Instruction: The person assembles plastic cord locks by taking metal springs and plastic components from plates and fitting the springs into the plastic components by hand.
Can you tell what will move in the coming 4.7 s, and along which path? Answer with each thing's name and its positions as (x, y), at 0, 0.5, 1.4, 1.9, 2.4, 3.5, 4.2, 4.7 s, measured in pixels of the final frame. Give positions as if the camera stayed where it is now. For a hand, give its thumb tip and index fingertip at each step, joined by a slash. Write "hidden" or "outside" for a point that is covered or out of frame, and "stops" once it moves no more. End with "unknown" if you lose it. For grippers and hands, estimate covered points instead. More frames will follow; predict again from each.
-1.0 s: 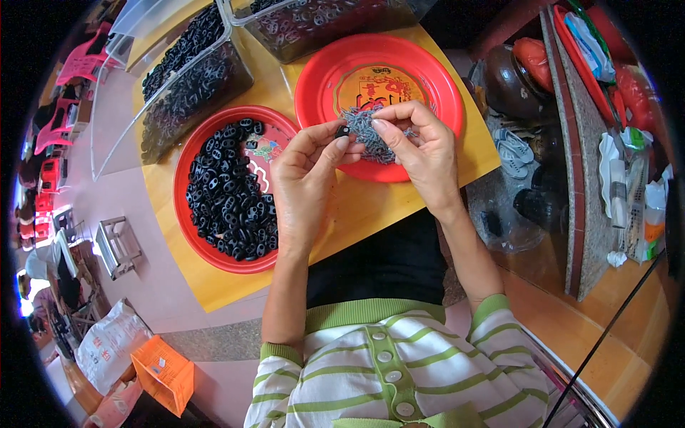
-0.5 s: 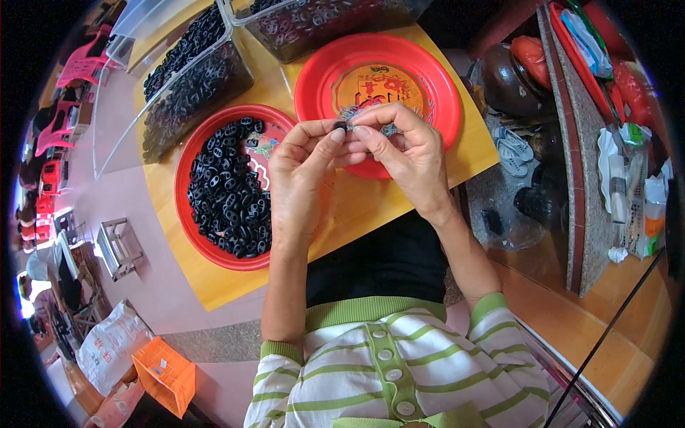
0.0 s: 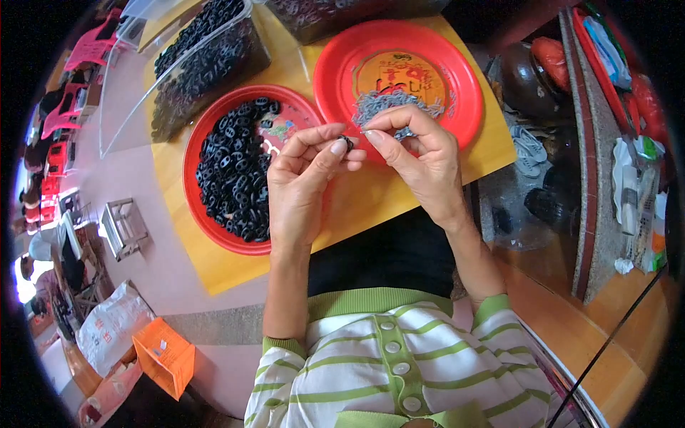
small black plastic cord lock plunger: (347, 143) (320, 164) (308, 173) (307, 175) (307, 173) (300, 164) (279, 164) (281, 161)
small metal spring: (362, 129) (326, 152) (314, 166) (314, 173) hidden hidden hidden hidden
black oval plastic cord lock shell: hidden hidden hidden hidden hidden hidden (251, 111) (279, 115)
left hand: (336, 142)/(338, 125) (314, 168)/(316, 155) (302, 178)/(309, 167) (301, 181)/(308, 168) (308, 177)/(309, 159) (298, 173)/(301, 155) (272, 172)/(276, 152) (273, 169)/(276, 151)
right hand: (377, 135)/(377, 128) (344, 152)/(344, 147) (330, 167)/(327, 161) (330, 171)/(329, 165) (327, 172)/(332, 170) (309, 158)/(311, 160) (257, 111)/(247, 100) (285, 115)/(276, 109)

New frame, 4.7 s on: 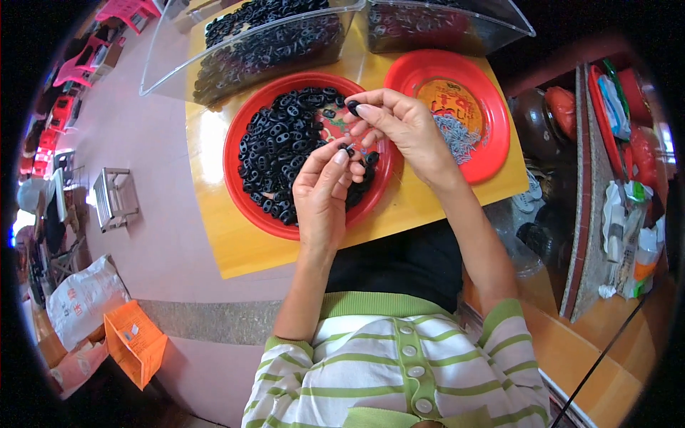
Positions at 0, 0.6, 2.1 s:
small black plastic cord lock plunger: (347, 150) (348, 148) (334, 161)
black oval plastic cord lock shell: (354, 108) (388, 141) (346, 153)
left hand: (339, 156)/(343, 140) (340, 155)/(344, 139) (335, 165)/(335, 156)
right hand: (362, 109)/(350, 102) (399, 141)/(388, 127) (358, 151)/(347, 140)

